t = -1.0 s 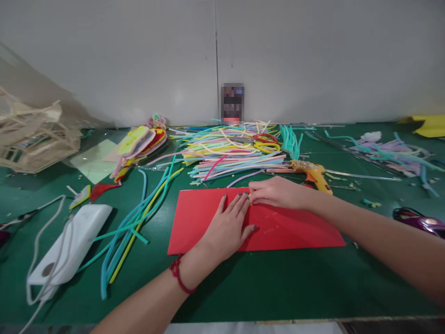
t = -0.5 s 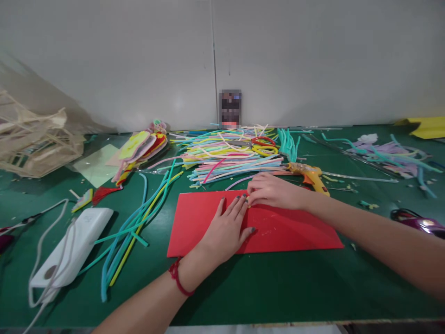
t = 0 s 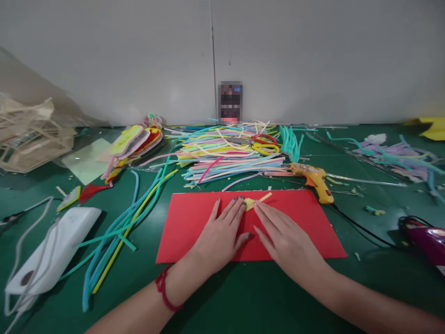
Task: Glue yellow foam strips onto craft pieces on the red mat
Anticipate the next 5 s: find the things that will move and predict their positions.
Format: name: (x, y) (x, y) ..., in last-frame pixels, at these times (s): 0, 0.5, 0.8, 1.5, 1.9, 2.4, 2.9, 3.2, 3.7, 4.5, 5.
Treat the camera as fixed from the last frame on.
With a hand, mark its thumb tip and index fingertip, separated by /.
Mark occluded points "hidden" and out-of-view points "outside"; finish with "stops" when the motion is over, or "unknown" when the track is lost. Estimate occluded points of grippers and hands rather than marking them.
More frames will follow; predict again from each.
yellow-orange hot glue gun: (315, 177) (315, 177) (315, 177) (315, 177) (315, 177) (315, 177) (315, 177) (315, 177) (315, 177) (315, 176) (351, 155)
left hand: (252, 233)/(247, 206) (252, 234)/(250, 207) (255, 235)/(251, 208) (254, 236)/(251, 207) (240, 218)/(237, 193) (233, 216)/(237, 211) (233, 214)/(234, 203) (245, 227)/(244, 203) (250, 234)/(245, 206) (250, 232)/(245, 206) (248, 228)/(245, 203)
right hand: (263, 229)/(254, 211) (256, 231)/(250, 205) (258, 229)/(252, 202) (255, 230)/(246, 204) (254, 230)/(247, 202) (253, 231)/(244, 208) (254, 231)/(242, 210) (254, 230)/(242, 210) (254, 230)/(243, 211) (314, 181)/(321, 185) (353, 164)/(341, 167)

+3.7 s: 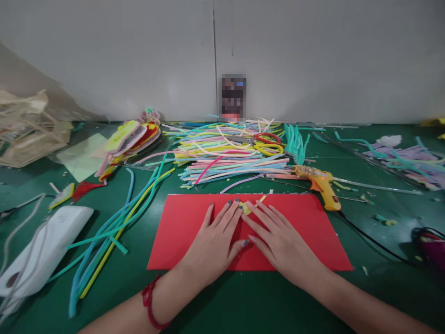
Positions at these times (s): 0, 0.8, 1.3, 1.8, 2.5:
yellow-orange hot glue gun: (321, 181) (320, 180) (365, 160) (308, 168) (302, 171)
small yellow fan-shaped craft piece: (245, 207) (245, 207) (245, 207) (239, 199) (238, 185)
left hand: (248, 241)/(243, 210) (248, 238)/(243, 210) (245, 234)/(243, 207) (238, 198)/(236, 201) (241, 192)/(236, 194)
right hand: (252, 236)/(241, 214) (319, 184)/(326, 189) (365, 170)/(350, 171) (302, 178)/(298, 177) (280, 185)/(296, 177)

